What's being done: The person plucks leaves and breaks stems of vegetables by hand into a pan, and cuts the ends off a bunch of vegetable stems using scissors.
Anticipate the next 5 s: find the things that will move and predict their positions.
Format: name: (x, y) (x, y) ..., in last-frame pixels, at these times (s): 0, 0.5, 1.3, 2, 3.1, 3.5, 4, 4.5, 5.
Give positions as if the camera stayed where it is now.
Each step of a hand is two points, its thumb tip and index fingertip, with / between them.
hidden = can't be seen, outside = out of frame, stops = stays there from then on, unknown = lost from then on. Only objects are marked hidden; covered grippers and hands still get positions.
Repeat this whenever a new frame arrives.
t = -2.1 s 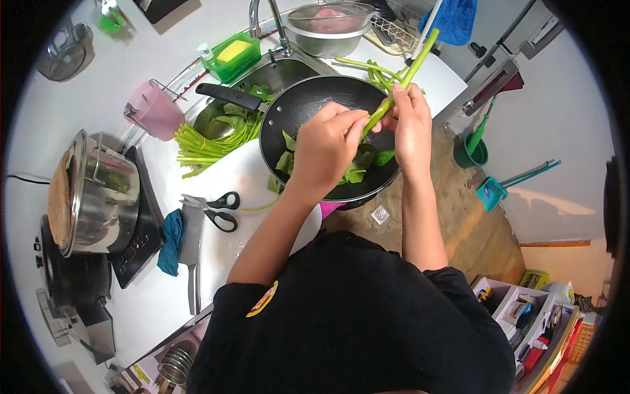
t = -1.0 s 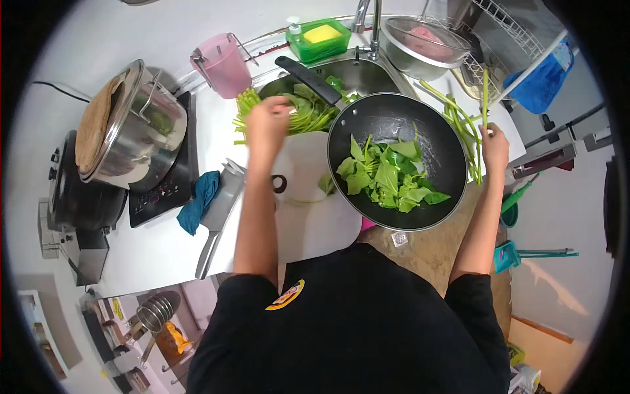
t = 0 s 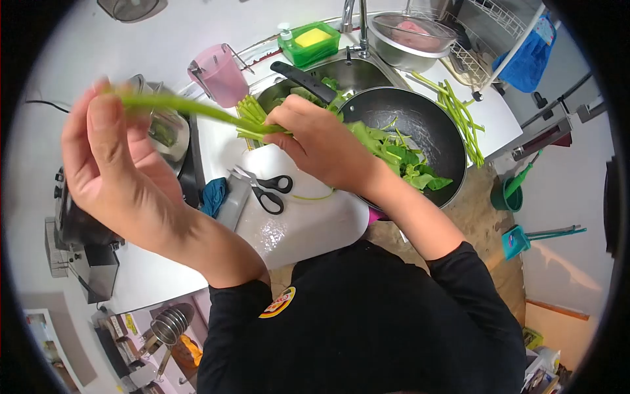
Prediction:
water spinach stalk: (241, 122) (431, 110) (483, 134) (463, 119) (481, 132) (491, 133) (485, 138) (473, 125) (456, 121)
left hand: (86, 110)/(92, 89) (400, 134)/(403, 128) (381, 101)/(385, 103) (417, 148)/(417, 144) (411, 123)/(415, 119) (423, 145)/(424, 141) (428, 142)/(431, 135) (434, 164)/(435, 161) (442, 173)/(445, 175)
right hand: (277, 137)/(271, 122) (430, 99)/(414, 98) (491, 126)/(477, 128) (456, 116)/(449, 124) (475, 134)/(462, 131) (485, 133)/(479, 134) (466, 156)/(459, 147) (457, 143)/(446, 135) (461, 139)/(442, 143)

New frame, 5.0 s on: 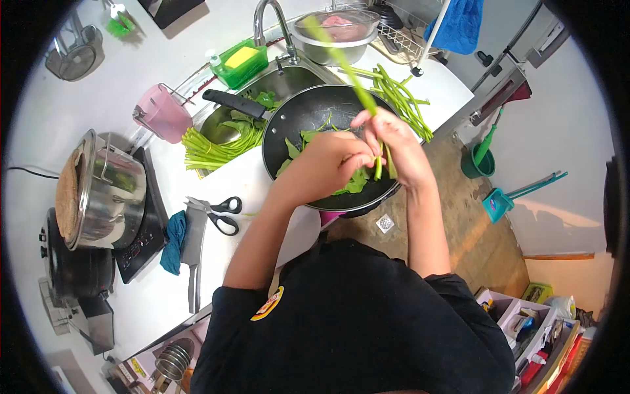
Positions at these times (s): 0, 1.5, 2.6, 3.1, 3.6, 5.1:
water spinach stalk: (366, 100) (352, 98) (412, 104) (339, 103) (406, 94) hidden
left hand: (365, 158)/(369, 159) (346, 150)/(347, 148) (373, 141)/(371, 132) (343, 160)/(345, 155) (197, 148)/(185, 141) (357, 139)/(363, 138)
right hand: (376, 117)/(358, 128) (358, 133)/(347, 127) (381, 119)/(380, 123) (372, 126)/(374, 147) (413, 90)/(424, 90) (412, 82)/(401, 87)

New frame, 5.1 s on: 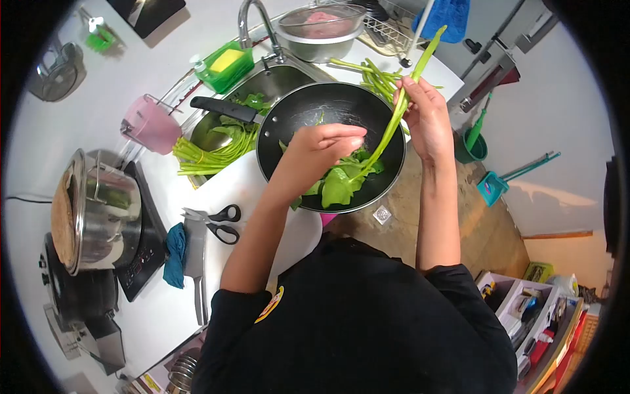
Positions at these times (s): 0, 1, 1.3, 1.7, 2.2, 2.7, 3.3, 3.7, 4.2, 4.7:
water spinach stalk: (402, 105) (424, 108) (392, 98) (404, 102) (418, 103) (416, 98) (463, 122) (431, 105) (438, 116) (408, 108)
left hand: (357, 140)/(362, 138) (300, 107)/(307, 108) (367, 125)/(371, 123) (340, 114)/(344, 111) (351, 151)/(353, 144) (324, 124)/(328, 122) (278, 125)/(284, 119) (369, 145)/(375, 133) (312, 111)/(319, 105) (337, 126)/(337, 113)
right hand: (409, 78)/(397, 84) (418, 103)/(409, 104) (380, 105)/(373, 107) (402, 103)/(387, 102) (447, 73)/(435, 76) (448, 78)/(438, 77) (503, 106)/(492, 100) (454, 85)/(441, 84) (468, 103)/(454, 96) (437, 80)/(429, 79)

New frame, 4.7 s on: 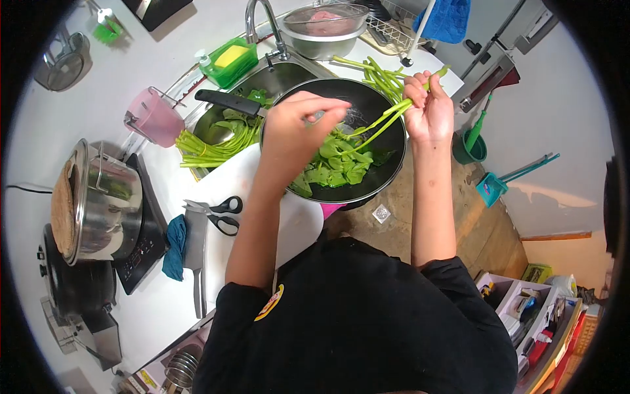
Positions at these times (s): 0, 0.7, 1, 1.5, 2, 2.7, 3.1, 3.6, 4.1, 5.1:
water spinach stalk: (408, 101) (436, 98) (426, 96) (429, 98) (428, 86) (441, 65) (389, 62) hidden hidden hidden
water spinach stalk: hidden hidden hidden hidden hidden hidden hidden (204, 161) (155, 153) (429, 96)
left hand: (341, 114)/(342, 103) (310, 99)/(312, 94) (341, 110)/(344, 97) (316, 89)/(324, 90) (386, 140)/(384, 136) (315, 98)/(316, 89) (222, 128)/(219, 120) (191, 159)/(175, 165) (110, 100)/(97, 108) (261, 203)/(260, 197)
right hand: (436, 75)/(429, 74) (475, 77)/(465, 72) (458, 66)/(449, 63) (449, 86)/(434, 79) (441, 77)/(426, 98) (453, 68)/(431, 83) (397, 73)/(401, 76) (392, 72)/(395, 64) (279, 105)/(271, 84) (465, 59)/(448, 58)

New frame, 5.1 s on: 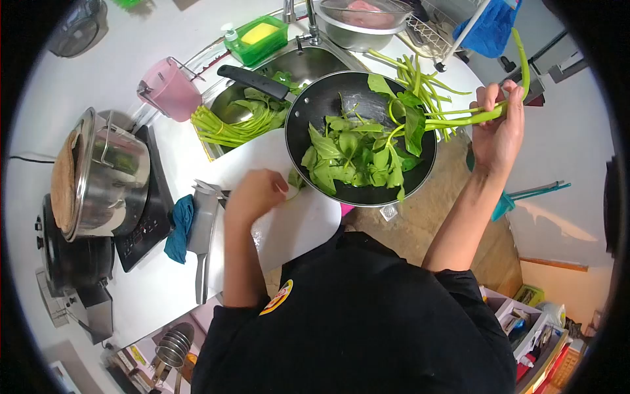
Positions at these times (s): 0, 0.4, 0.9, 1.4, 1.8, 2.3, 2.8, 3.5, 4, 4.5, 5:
water spinach stalk: (477, 118) (477, 119) (498, 131) (512, 141) (489, 129) (494, 104) (416, 82) (458, 70) (471, 71) (494, 122) (503, 122)
single leaf with thin stem: (294, 184) (284, 175) (306, 137) hidden hidden hidden hidden hidden hidden hidden hidden
left hand: (280, 195)/(279, 188) (261, 190)/(264, 185) (280, 127)/(288, 118) (441, 161)/(447, 150) (417, 139)/(417, 142) (413, 168)/(411, 165) (344, 89)/(352, 86) (427, 137)/(427, 124) (413, 125)/(420, 129) (344, 102)/(342, 92) (398, 148)/(396, 138)
right hand: (520, 90)/(503, 85) (512, 83)/(492, 75) (526, 109)/(502, 96) (535, 127)/(505, 115) (504, 105)/(482, 105) (500, 100)/(476, 96) (430, 113)/(418, 117) (452, 101)/(444, 103) (482, 102)/(460, 93) (521, 107)/(513, 91) (533, 111)/(526, 94)

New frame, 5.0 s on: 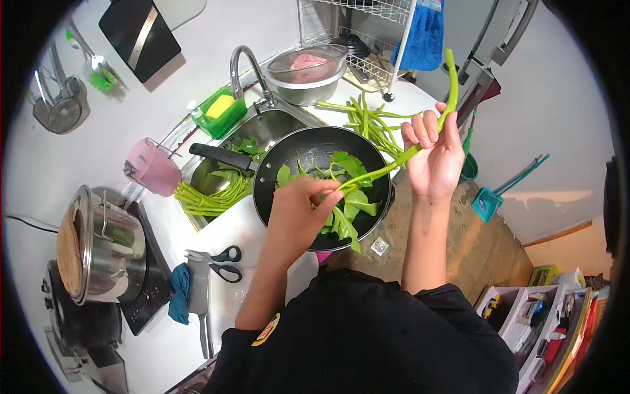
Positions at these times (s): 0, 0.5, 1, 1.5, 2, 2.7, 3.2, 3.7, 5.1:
water spinach stalk: (425, 140) (389, 147) (384, 145) (392, 148) (376, 144) (392, 152) (412, 154) (381, 149) (378, 130)
left hand: (336, 196)/(334, 188) (330, 188)/(337, 189) (326, 197)/(328, 194) (230, 166)/(233, 159) (346, 191)/(346, 185) (336, 174)/(341, 174) (298, 188)/(296, 173) (342, 189)/(346, 179) (345, 185)/(349, 177)
right hand: (456, 115)/(442, 103) (415, 123)/(393, 117) (408, 120)/(386, 114) (407, 133)/(388, 134) (384, 130)/(363, 135) (409, 140)/(390, 133) (457, 113)/(442, 106) (415, 106)/(396, 104) (396, 110)/(372, 105)

